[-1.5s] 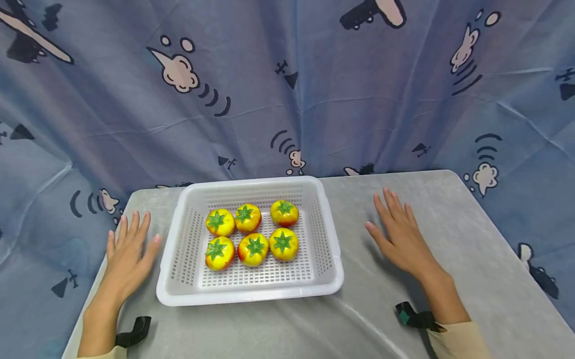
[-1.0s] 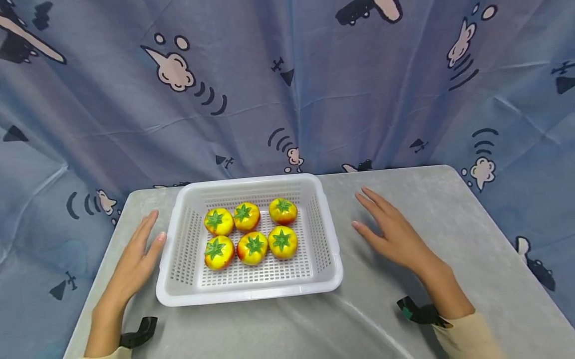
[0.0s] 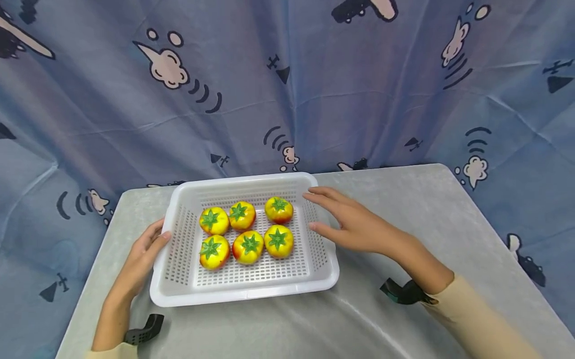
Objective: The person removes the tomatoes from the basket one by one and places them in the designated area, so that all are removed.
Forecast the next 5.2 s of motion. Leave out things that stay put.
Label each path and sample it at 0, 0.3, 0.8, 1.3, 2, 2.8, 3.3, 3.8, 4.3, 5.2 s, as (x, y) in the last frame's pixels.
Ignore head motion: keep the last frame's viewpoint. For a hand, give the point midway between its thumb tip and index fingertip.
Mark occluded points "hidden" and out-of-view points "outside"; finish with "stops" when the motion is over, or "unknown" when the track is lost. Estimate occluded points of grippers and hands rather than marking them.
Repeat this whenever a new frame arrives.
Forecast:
yellow-red tomato: (279, 241) (279, 241) (279, 241) (279, 241) (277, 243) (276, 241) (278, 234) (282, 221) (298, 208) (336, 192)
right hand: (316, 211) (301, 218) (291, 228) (282, 235) (280, 245) (279, 243) (283, 236) (286, 223) (303, 210) (342, 192)

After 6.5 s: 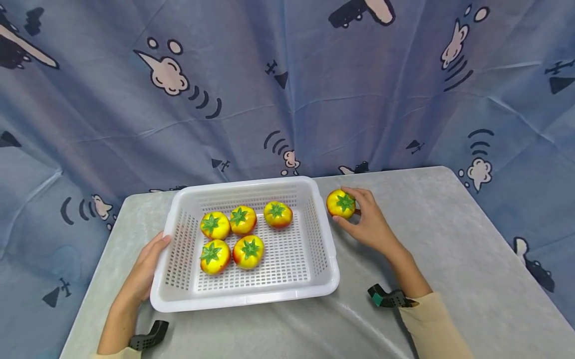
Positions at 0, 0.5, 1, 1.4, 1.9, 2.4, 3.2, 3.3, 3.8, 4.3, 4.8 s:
right hand: (348, 203) (347, 205) (348, 207) (348, 206) (348, 206) (349, 205) (350, 202) (350, 201) (350, 199) (343, 194) (330, 189)

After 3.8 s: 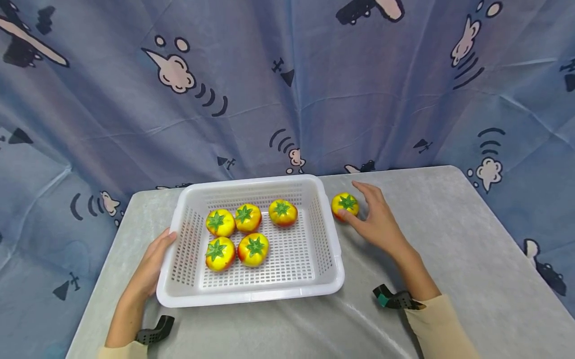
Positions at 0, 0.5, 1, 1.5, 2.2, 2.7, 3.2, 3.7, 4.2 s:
right hand: (356, 198) (349, 193) (336, 188) (312, 190) (290, 199) (286, 207) (284, 214) stops

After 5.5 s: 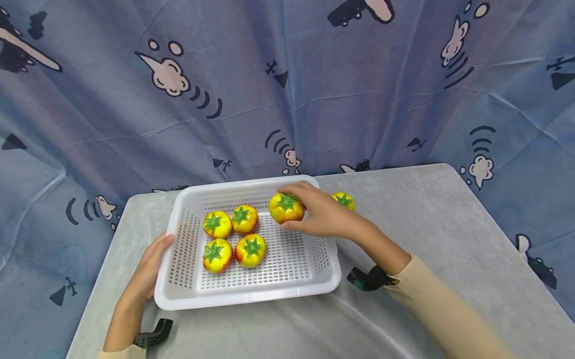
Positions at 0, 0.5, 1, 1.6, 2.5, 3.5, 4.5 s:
yellow-red tomato: (287, 207) (302, 202) (324, 200) (350, 200) (364, 199) (371, 202) (369, 206)
right hand: (290, 209) (307, 204) (328, 199) (355, 197) (370, 197) (377, 200) (375, 202)

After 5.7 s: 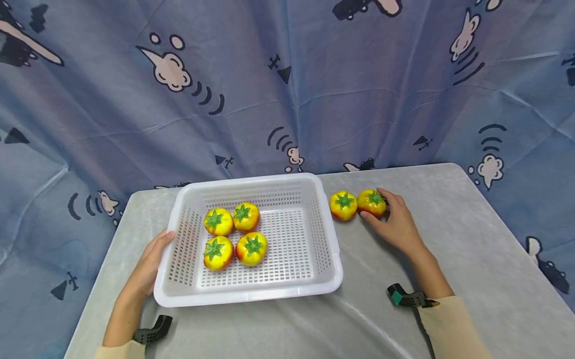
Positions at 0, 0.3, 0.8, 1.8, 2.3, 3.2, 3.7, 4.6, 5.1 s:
right hand: (379, 202) (379, 202) (380, 202) (377, 194) (355, 190) (305, 195) (281, 210) (253, 238) (251, 250)

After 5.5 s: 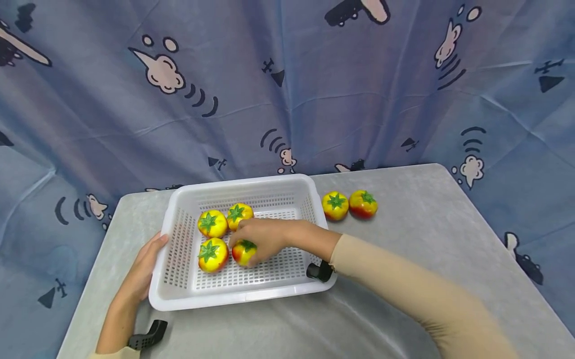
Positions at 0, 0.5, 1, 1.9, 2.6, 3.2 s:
yellow-red tomato: (245, 252) (245, 256) (245, 259) (248, 256) (259, 242) (275, 229)
right hand: (249, 257) (253, 257) (252, 260) (255, 259) (263, 244) (279, 230)

